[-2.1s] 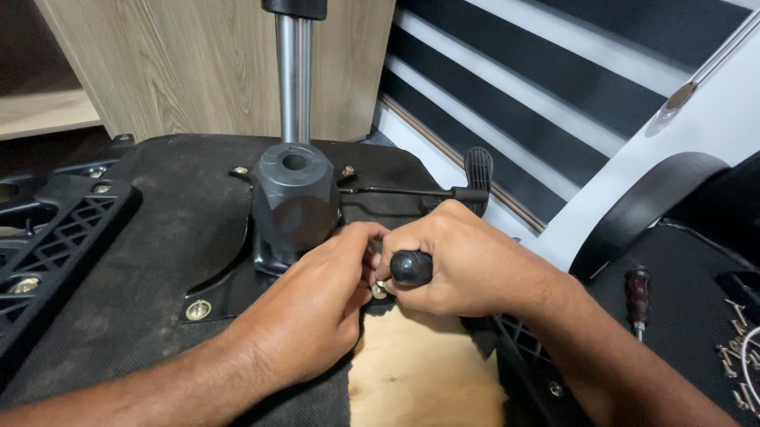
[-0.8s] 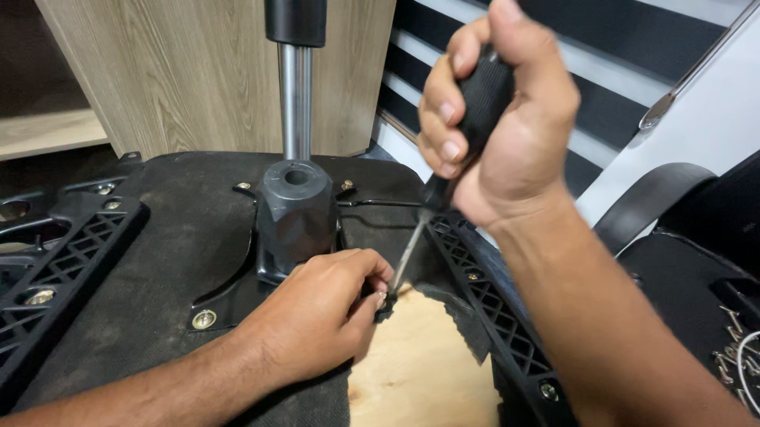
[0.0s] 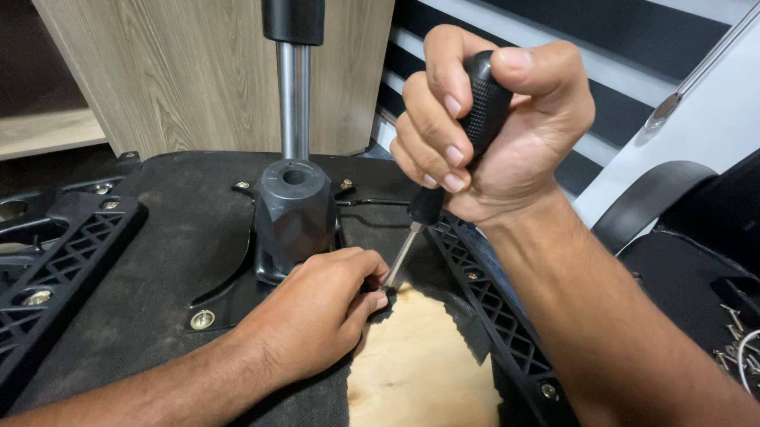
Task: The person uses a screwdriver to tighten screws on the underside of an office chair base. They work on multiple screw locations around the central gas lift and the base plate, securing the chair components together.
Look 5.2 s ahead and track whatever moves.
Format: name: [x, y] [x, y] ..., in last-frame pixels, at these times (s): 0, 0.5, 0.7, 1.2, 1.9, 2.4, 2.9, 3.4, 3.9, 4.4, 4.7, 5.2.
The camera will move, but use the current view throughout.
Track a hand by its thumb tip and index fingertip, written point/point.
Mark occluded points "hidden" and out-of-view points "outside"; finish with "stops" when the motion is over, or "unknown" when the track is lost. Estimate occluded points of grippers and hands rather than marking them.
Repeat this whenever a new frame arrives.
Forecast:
black-handled screwdriver: [445, 176] [439, 173] [434, 170] [429, 166] [440, 164] [426, 157] [443, 158] [438, 155] [433, 154] stops
left hand: [384, 299]/[376, 289] [384, 302]/[382, 293] [384, 301]/[382, 292] [384, 305]/[380, 294] [383, 304]/[384, 293] [404, 268]/[405, 241] [395, 289]/[396, 265] [398, 288]/[397, 260] [401, 279]/[402, 272] [401, 293]/[404, 251] [394, 291]/[399, 260] [398, 292]/[395, 247]
right hand: [520, 50]/[476, 122] [524, 48]/[481, 139] [511, 40]/[464, 123] [480, 46]/[433, 74] [515, 29]/[458, 78] [493, 18]/[429, 58] [446, 63]/[448, 41] [443, 75]/[460, 31] [440, 103]/[460, 47] [417, 118]/[443, 29] [451, 97]/[449, 27] [446, 95]/[449, 39]

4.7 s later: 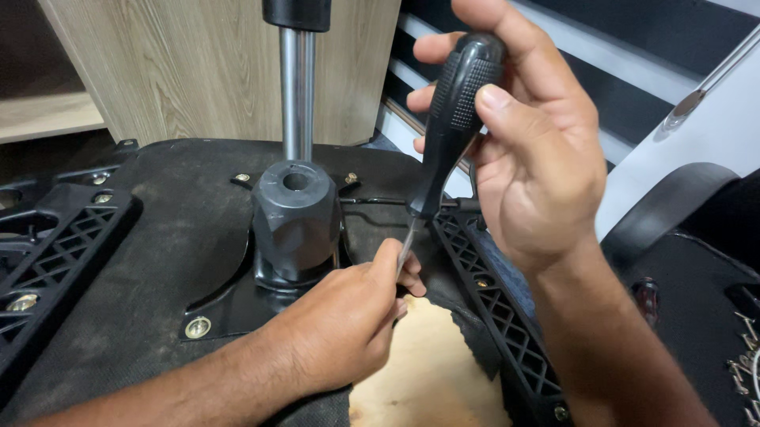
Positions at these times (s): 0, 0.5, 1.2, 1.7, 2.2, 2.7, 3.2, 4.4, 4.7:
black-handled screwdriver: [438, 160] [442, 164] [456, 165] [447, 161] [460, 166] [463, 170] [456, 166] [451, 166] [451, 168]
left hand: [399, 304]/[406, 270] [403, 305]/[401, 256] [404, 305]/[398, 275] [407, 300]/[402, 268] [391, 310]/[394, 280] [409, 305]/[399, 274] [393, 306]/[394, 274] [388, 308]/[395, 277] [376, 311]/[403, 276]
right hand: [475, 99]/[475, 15] [469, 97]/[474, 30] [508, 94]/[486, 10] [513, 83]/[495, 11] [479, 103]/[490, 36] [468, 110]/[498, 47] [480, 112]/[498, 45] [453, 124]/[487, 34] [450, 115]/[482, 31]

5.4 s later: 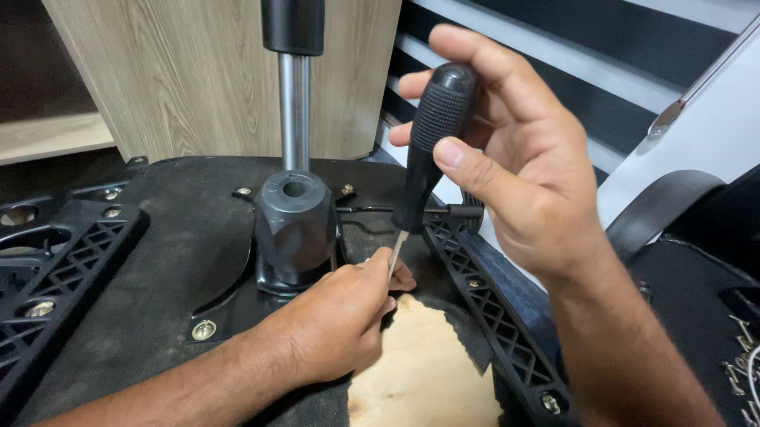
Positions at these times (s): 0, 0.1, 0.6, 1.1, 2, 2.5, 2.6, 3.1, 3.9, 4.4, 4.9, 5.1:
black-handled screwdriver: [422, 179] [426, 178] [434, 180] [447, 185] [444, 182] [450, 190] [447, 187] [449, 187] [426, 187] [434, 197] [428, 197] [425, 194]
left hand: [389, 303]/[399, 279] [388, 308]/[398, 280] [376, 309]/[404, 279] [388, 312]/[404, 282] [390, 311]/[404, 282] [391, 312]/[406, 283] [388, 312]/[405, 284] [394, 314]/[407, 284] [393, 316]/[409, 283] [400, 318]/[407, 290] [391, 318]/[407, 282] [394, 320]/[407, 283]
right hand: [435, 152]/[446, 54] [436, 158]/[445, 45] [439, 166]/[463, 64] [419, 156]/[470, 76] [464, 148]/[483, 51] [463, 137]/[487, 75] [469, 142]/[488, 67] [448, 139]/[477, 76] [440, 149]/[447, 44] [401, 161]/[450, 81] [394, 166]/[437, 79] [404, 159]/[438, 75]

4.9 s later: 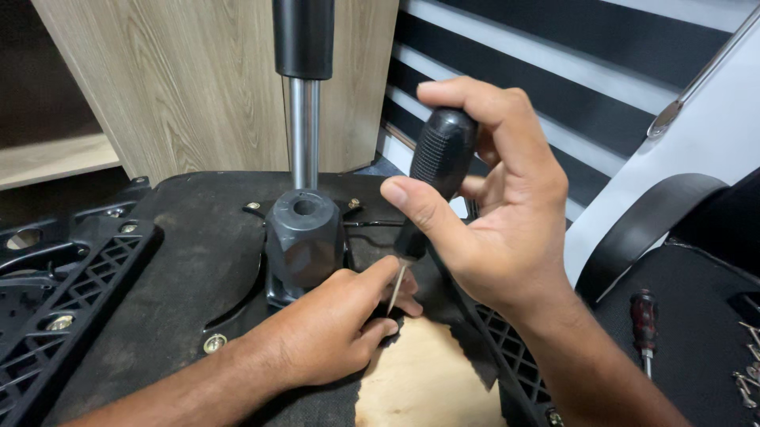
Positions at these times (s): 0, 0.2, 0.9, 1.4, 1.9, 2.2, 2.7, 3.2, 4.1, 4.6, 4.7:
black-handled screwdriver: [423, 208] [420, 204] [397, 199] [414, 199] [411, 200] [421, 205] [427, 207] [433, 206] [417, 199] stops
left hand: [393, 326]/[406, 290] [395, 328]/[407, 291] [398, 323]/[408, 291] [390, 327]/[408, 290] [391, 325]/[406, 294] [383, 325]/[412, 291] [393, 327]/[406, 297] [380, 330]/[409, 299] [375, 330]/[409, 304] [391, 328]/[406, 301] [384, 330]/[408, 298]
right hand: [388, 180]/[425, 97] [397, 173]/[426, 92] [392, 170]/[402, 68] [408, 169]/[427, 65] [409, 179]/[429, 84] [391, 184]/[425, 84] [391, 180]/[438, 103] [402, 171]/[441, 96] [413, 176]/[433, 85] [426, 171]/[441, 94] [406, 171]/[436, 90]

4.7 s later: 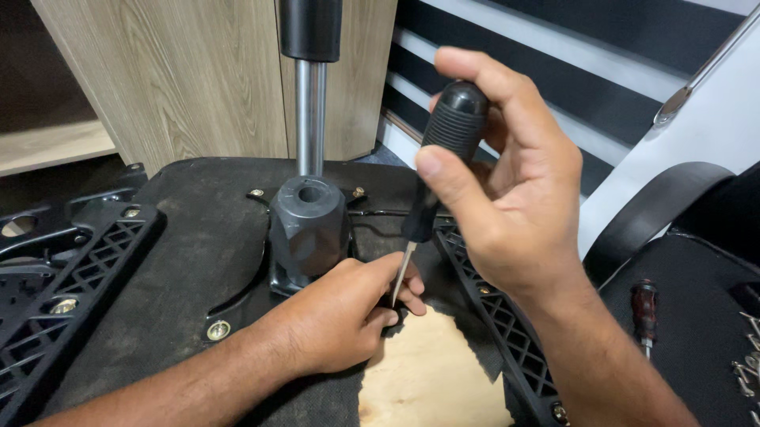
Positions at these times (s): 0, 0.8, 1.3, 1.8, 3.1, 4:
black-handled screwdriver: [430, 189] [449, 193] [448, 198] [430, 191] [431, 193] [423, 189]
right hand: [420, 157]/[454, 72] [425, 141]/[469, 81] [418, 154]/[464, 90] [414, 141]/[441, 66] [398, 147]/[426, 68] [426, 144]/[416, 64]

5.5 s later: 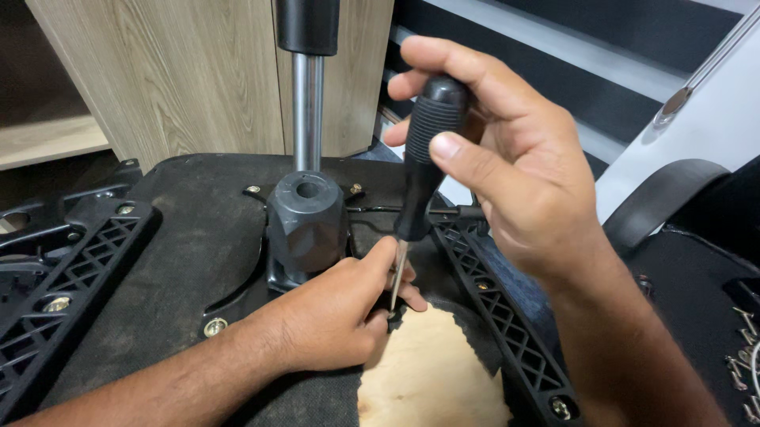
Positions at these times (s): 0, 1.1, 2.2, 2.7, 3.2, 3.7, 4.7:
right hand: [427, 153]/[421, 59] [436, 155]/[423, 61] [407, 154]/[439, 54] [401, 154]/[429, 60] [393, 164]/[417, 68] [416, 154]/[419, 46] [386, 152]/[394, 71]

